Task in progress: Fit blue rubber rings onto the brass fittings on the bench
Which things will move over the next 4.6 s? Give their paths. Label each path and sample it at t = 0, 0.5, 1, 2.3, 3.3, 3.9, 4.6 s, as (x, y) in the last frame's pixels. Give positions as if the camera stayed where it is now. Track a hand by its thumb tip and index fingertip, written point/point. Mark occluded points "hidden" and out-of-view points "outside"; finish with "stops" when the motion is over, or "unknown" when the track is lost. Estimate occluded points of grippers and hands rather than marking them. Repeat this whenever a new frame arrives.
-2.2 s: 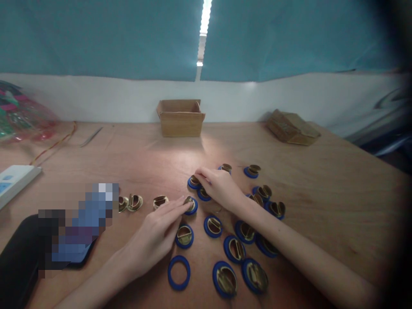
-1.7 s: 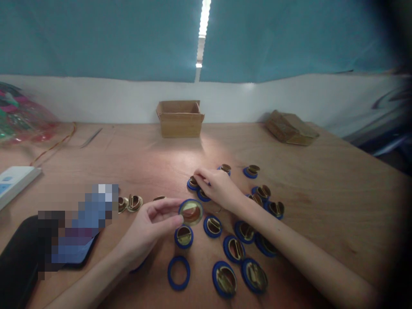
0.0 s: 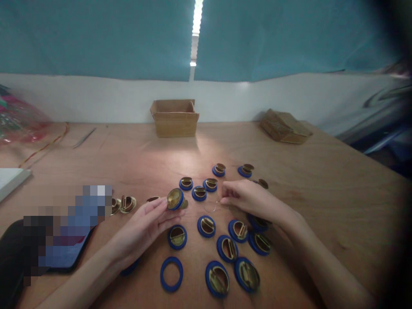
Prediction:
brass fitting with blue ring: (175, 199) (175, 200) (179, 203) (180, 206) (179, 216) (184, 229) (184, 227)
left hand: (171, 200)/(178, 202) (171, 201)/(178, 202) (175, 204)/(182, 207) (176, 210)/(180, 195) (181, 228)/(180, 209) (193, 250)/(187, 219) (192, 249)/(183, 219)
right hand: (223, 199)/(230, 201) (227, 208)/(222, 207) (228, 207)/(225, 206) (203, 220)/(210, 219) (201, 239)/(203, 236) (194, 245)/(197, 239) (190, 233)/(200, 236)

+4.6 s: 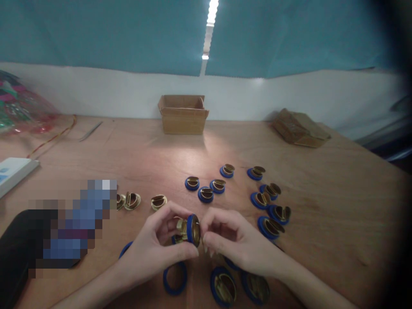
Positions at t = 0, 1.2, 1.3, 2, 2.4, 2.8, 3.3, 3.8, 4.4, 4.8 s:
brass fitting with blue ring: (191, 231) (193, 239) (195, 241) (192, 238) (194, 241) (191, 237) (152, 180) (154, 187) stops
brass fitting with flap: (159, 202) (159, 202) (159, 202) (159, 202) (159, 202) (159, 202) (159, 202) (159, 202) (159, 202) (166, 208)
left hand: (200, 255)/(191, 222) (188, 242)/(197, 233) (188, 246)/(197, 238) (187, 239)/(196, 228) (196, 249)/(202, 233) (193, 246)/(200, 233) (156, 188)/(157, 170) (155, 191)/(160, 179) (161, 205)/(161, 195) (163, 210)/(164, 209)
right hand: (198, 238)/(208, 242) (200, 250)/(198, 258) (200, 251)/(197, 257) (198, 247)/(203, 246) (200, 235)/(214, 237) (203, 233)/(206, 217) (216, 205)/(214, 209) (220, 205)/(217, 212) (177, 285)/(171, 278) (179, 274)/(173, 265)

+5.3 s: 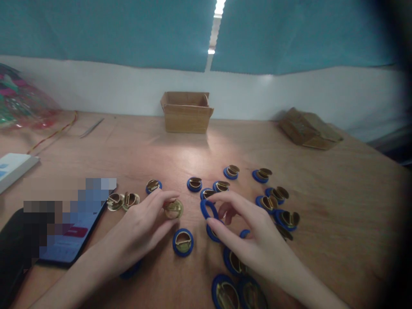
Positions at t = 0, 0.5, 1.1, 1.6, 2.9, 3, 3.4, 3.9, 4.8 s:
blue rubber ring: (209, 211) (213, 203) (220, 189) (201, 206) (199, 212) stops
blue rubber ring: (130, 265) (130, 265) (130, 265) (130, 265) (167, 245) (169, 243) (171, 238) (167, 230) (168, 224)
brass fitting with blue ring: (183, 242) (183, 242) (183, 242) (183, 242) (183, 248) (183, 248) (179, 257) (179, 253) (181, 230)
left hand: (171, 217)/(178, 199) (169, 214)/(177, 206) (166, 214)/(167, 196) (124, 261)/(143, 235) (164, 252)/(179, 255) (166, 249)/(179, 254) (160, 244)/(175, 257) (164, 239)/(175, 256) (171, 221)/(179, 231)
right hand: (214, 216)/(209, 206) (217, 208)/(213, 196) (225, 193)/(221, 178) (206, 216)/(200, 195) (204, 220)/(194, 204) stops

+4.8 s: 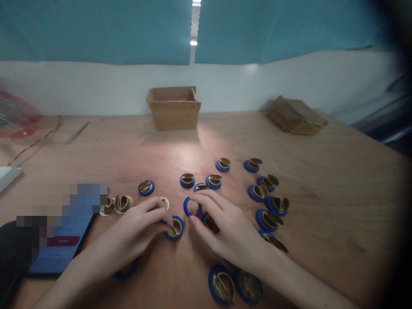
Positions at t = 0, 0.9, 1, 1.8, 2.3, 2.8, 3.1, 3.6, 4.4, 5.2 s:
blue rubber ring: (160, 223) (132, 184) (129, 183) (113, 173) (130, 184) (132, 183) (140, 187) (146, 191) (160, 203) (160, 206)
left hand: (164, 220)/(173, 228) (133, 182)/(139, 177) (131, 181)/(139, 173) (118, 176)/(115, 168) (134, 186)/(137, 173) (136, 187)/(139, 172) (144, 191)/(146, 178) (147, 195)/(155, 185) (166, 210)/(167, 198) (165, 211)/(164, 203)
right hand: (196, 215)/(187, 203) (199, 211)/(191, 196) (198, 212)/(189, 198) (199, 214)/(188, 191) (222, 203)/(218, 206) (216, 205)/(209, 208) (214, 205)/(211, 211) (215, 205)/(215, 210) (215, 205)/(213, 207) (214, 205)/(213, 206)

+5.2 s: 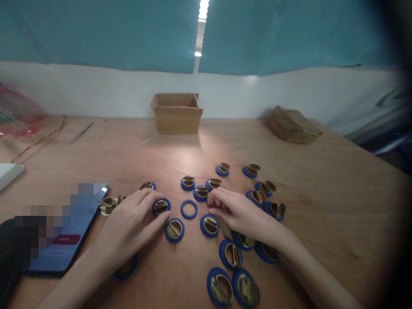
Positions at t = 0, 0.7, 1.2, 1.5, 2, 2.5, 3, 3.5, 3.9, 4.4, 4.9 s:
brass fitting with flap: (161, 207) (161, 208) (164, 203) (175, 216) (185, 235) (190, 234) (186, 238) (191, 229) (191, 231) (189, 230) (190, 235)
blue rubber ring: (162, 207) (162, 209) (166, 203) (178, 214) (187, 227) (190, 224) (187, 227) (189, 225) (190, 231) (187, 229) (188, 227)
left hand: (166, 212)/(165, 204) (166, 214)/(166, 204) (166, 211)/(166, 196) (173, 227)/(176, 213) (181, 256)/(183, 217) (176, 232)/(187, 221) (173, 235)/(184, 225) (180, 231)/(188, 215) (187, 244)/(193, 211) (185, 246)/(192, 213) (185, 241)/(194, 220)
right hand: (214, 208)/(213, 209) (213, 207)/(213, 209) (213, 203)/(214, 208) (212, 208)/(210, 214) (201, 237)/(195, 244) (203, 230)/(196, 238) (200, 235)/(192, 242) (199, 223)/(186, 228) (199, 226)/(183, 220) (198, 227)/(184, 219) (200, 221)/(195, 233)

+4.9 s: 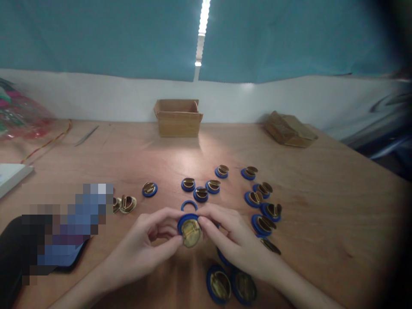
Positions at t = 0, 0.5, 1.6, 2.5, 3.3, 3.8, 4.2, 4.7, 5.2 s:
brass fitting with flap: (190, 231) (187, 237) (169, 207) (167, 205) stops
blue rubber ring: (189, 224) (188, 226) (168, 207) stops
left hand: (185, 237)/(194, 217) (181, 228)/(191, 227) (174, 218)/(171, 199) (171, 210)/(173, 199) (168, 207)/(170, 193) (159, 197)/(161, 188) stops
right hand: (199, 218)/(195, 230) (201, 227)/(188, 224) (220, 200)/(218, 204) (220, 207)/(223, 209) (216, 203)/(224, 205) (225, 206)/(218, 208) (221, 202)/(216, 210) (221, 201)/(221, 211) (218, 201)/(220, 209)

